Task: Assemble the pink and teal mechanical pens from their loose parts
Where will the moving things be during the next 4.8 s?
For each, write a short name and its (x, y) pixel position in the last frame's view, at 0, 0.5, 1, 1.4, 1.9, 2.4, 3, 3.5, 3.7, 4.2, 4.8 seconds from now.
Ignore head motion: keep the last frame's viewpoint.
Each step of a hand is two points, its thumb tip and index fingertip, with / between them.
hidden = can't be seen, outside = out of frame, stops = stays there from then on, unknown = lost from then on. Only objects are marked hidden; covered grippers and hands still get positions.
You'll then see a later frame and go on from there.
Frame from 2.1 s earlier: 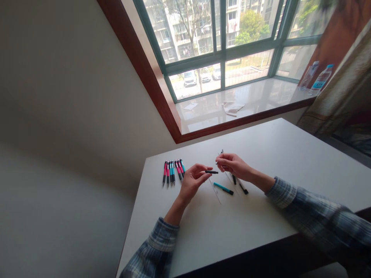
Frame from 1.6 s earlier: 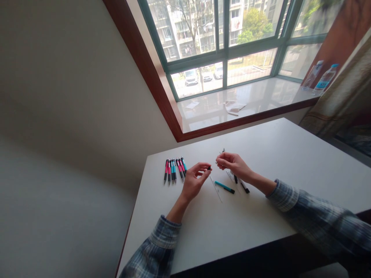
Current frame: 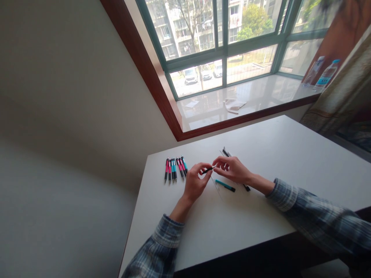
teal pen barrel: (225, 185) (225, 185) (225, 185) (225, 185) (225, 185) (225, 185) (222, 188) (221, 188) (221, 188) (220, 191) (207, 166)
black pen grip section: (207, 171) (208, 171) (208, 171) (208, 169) (208, 169) (203, 163) (203, 165) hidden hidden hidden hidden
left hand: (213, 171)/(213, 168) (213, 171)/(213, 168) (214, 172)/(214, 171) (213, 170)/(211, 169) (212, 170)/(213, 166) (205, 166)/(208, 155) (205, 167)/(209, 162) (204, 168)/(210, 168) (200, 168)/(208, 172) (208, 170)/(212, 170) (210, 167)/(213, 168)
right hand: (213, 170)/(213, 168) (214, 167)/(221, 175) (214, 168)/(224, 178) (215, 166)/(223, 178) (215, 167)/(219, 175) (219, 183)/(216, 179) (220, 180)/(217, 182) (217, 175)/(216, 178) (218, 176)/(216, 175) (222, 183)/(221, 183) (218, 175)/(217, 174)

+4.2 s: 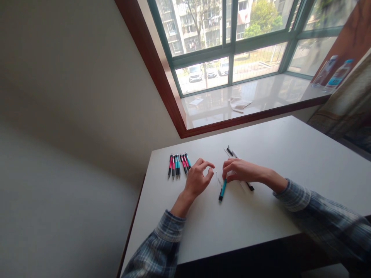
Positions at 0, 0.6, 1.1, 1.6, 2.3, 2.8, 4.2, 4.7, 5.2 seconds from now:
teal pen barrel: (223, 189) (210, 164) (207, 166) (211, 169) (212, 171) (208, 166) (206, 167) (209, 168) (212, 170)
thin white ink refill: (220, 182) (216, 185) (215, 185) (215, 185) (215, 185) (215, 185) (219, 162) (223, 160) (226, 153)
left hand: (211, 168)/(215, 168) (214, 165)/(217, 166) (210, 161)/(213, 161) (220, 170)/(220, 167) (221, 172)/(222, 171) (216, 165)/(217, 166) (212, 165)/(211, 168) (214, 164)/(215, 169) (219, 169)/(221, 170)
right hand: (225, 181)/(224, 181) (222, 173)/(220, 172) (221, 184)/(221, 186) (221, 163)/(220, 161) (219, 168)/(216, 167) (231, 183)/(228, 182) (225, 159)/(224, 162) (221, 164)/(217, 161) (226, 154)/(225, 156)

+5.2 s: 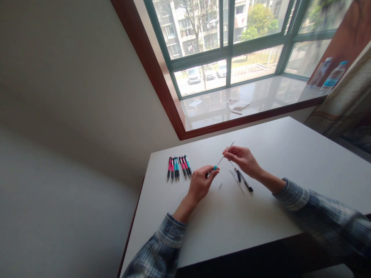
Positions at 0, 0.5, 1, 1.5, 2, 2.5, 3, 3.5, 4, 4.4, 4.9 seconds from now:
teal pen barrel: (212, 171) (211, 170) (204, 165) (208, 170) (211, 173) (211, 172) (212, 172) (211, 171) (211, 169) (218, 176) (209, 170)
thin white ink refill: (225, 154) (218, 162) (199, 151) (214, 159) (219, 162) (219, 163) (220, 163) (209, 155) (199, 154) (210, 158) (202, 153)
small metal spring: (220, 186) (220, 186) (219, 185) (222, 156) (224, 155) (220, 160) (220, 161) (209, 152) (198, 150) (209, 154) (203, 151)
left hand: (219, 170)/(220, 171) (219, 169)/(220, 171) (206, 160)/(210, 161) (215, 167)/(217, 169) (218, 171)/(218, 174) (219, 171)/(219, 173) (220, 171)/(221, 173) (214, 164)/(219, 166) (206, 162)/(216, 163) (216, 170)/(225, 172) (206, 162)/(214, 165)
right hand: (225, 154)/(224, 157) (218, 168)/(215, 165) (219, 186)/(219, 188) (222, 157)/(221, 157) (226, 155)/(227, 149) (222, 162)/(221, 156) (222, 163)/(223, 158) (221, 162)/(220, 159) (217, 169)/(214, 164) (216, 174)/(215, 171) (227, 151)/(226, 149)

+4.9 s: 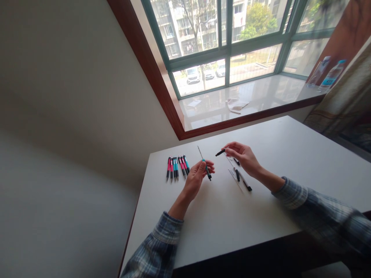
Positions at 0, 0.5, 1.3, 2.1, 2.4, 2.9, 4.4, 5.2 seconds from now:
teal pen barrel: (207, 170) (215, 180) (215, 179) (214, 178) stops
black pen grip section: (220, 153) (227, 148) (220, 161) (219, 164) (218, 165) (219, 166) (220, 168) (221, 169)
small silver pen tip: (225, 150) (230, 142) (221, 155) hidden hidden hidden hidden hidden
thin white ink refill: (200, 152) (220, 163) hidden hidden hidden hidden hidden hidden
small metal spring: (199, 150) (220, 160) hidden hidden hidden hidden hidden hidden
left hand: (205, 162)/(213, 165) (219, 172)/(225, 179) (220, 173)/(224, 179) (221, 172)/(224, 177) (221, 172)/(224, 177) (221, 172)/(223, 177) (221, 173)/(221, 169) (221, 173)/(222, 170)
right hand: (225, 150)/(224, 149) (231, 144)/(228, 140) (223, 156)/(219, 153) (220, 161)/(222, 161) (220, 163)/(219, 163) (219, 166)/(222, 165) (220, 164)/(223, 165) (220, 165)/(232, 167)

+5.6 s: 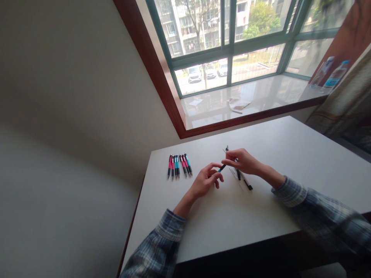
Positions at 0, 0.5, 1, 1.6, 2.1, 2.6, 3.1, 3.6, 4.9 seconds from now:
teal pen barrel: (216, 175) (215, 175) (216, 175) (215, 174) (215, 175) (215, 177) (217, 178) (224, 160) (218, 156)
black pen grip section: (223, 168) (222, 168) (221, 167) (221, 164) (221, 165) (220, 163) (223, 162) (228, 149) (208, 149)
small silver pen tip: hidden hidden hidden hidden hidden (223, 157) (227, 151) (231, 145) (204, 145)
left hand: (223, 173)/(223, 170) (222, 173)/(223, 170) (222, 173)/(223, 167) (221, 172)/(222, 163) (222, 172)/(218, 157) (220, 172)/(218, 155) (222, 172)/(219, 155) (222, 177)/(225, 165) (205, 161)/(212, 167)
right hand: (221, 163)/(230, 166) (222, 165)/(229, 166) (222, 166)/(224, 165) (222, 167)/(221, 167) (220, 166)/(222, 167) (221, 167)/(215, 166) (219, 165)/(225, 168) (228, 147)/(228, 154) (223, 162)/(223, 159)

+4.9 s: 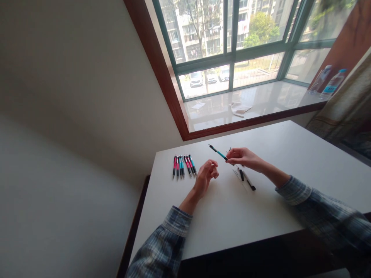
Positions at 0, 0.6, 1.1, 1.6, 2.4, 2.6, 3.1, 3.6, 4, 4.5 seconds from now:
teal pen barrel: (223, 156) (197, 164) (192, 164) stops
black pen grip section: (213, 149) (200, 170) (196, 170) stops
small silver pen tip: (209, 145) (203, 162) (197, 175) stops
black pen grip section: hidden (231, 156) (231, 156) (231, 156) (231, 147) (233, 142) (219, 150) (219, 153) stops
left hand: (211, 161)/(217, 167) (234, 209)/(242, 207) (233, 207)/(244, 204) (233, 206)/(243, 202) (224, 154)/(223, 156) (230, 156)/(226, 151) (223, 152)/(222, 150) (223, 155)/(223, 154) stops
right hand: (228, 162)/(227, 159) (202, 169)/(198, 167) (203, 165)/(201, 166) (237, 146)/(236, 147) (231, 148)/(229, 144) (233, 143)/(229, 141) (225, 146)/(224, 143) (229, 149)/(229, 147) (228, 153)/(227, 151) (226, 154)/(224, 153)

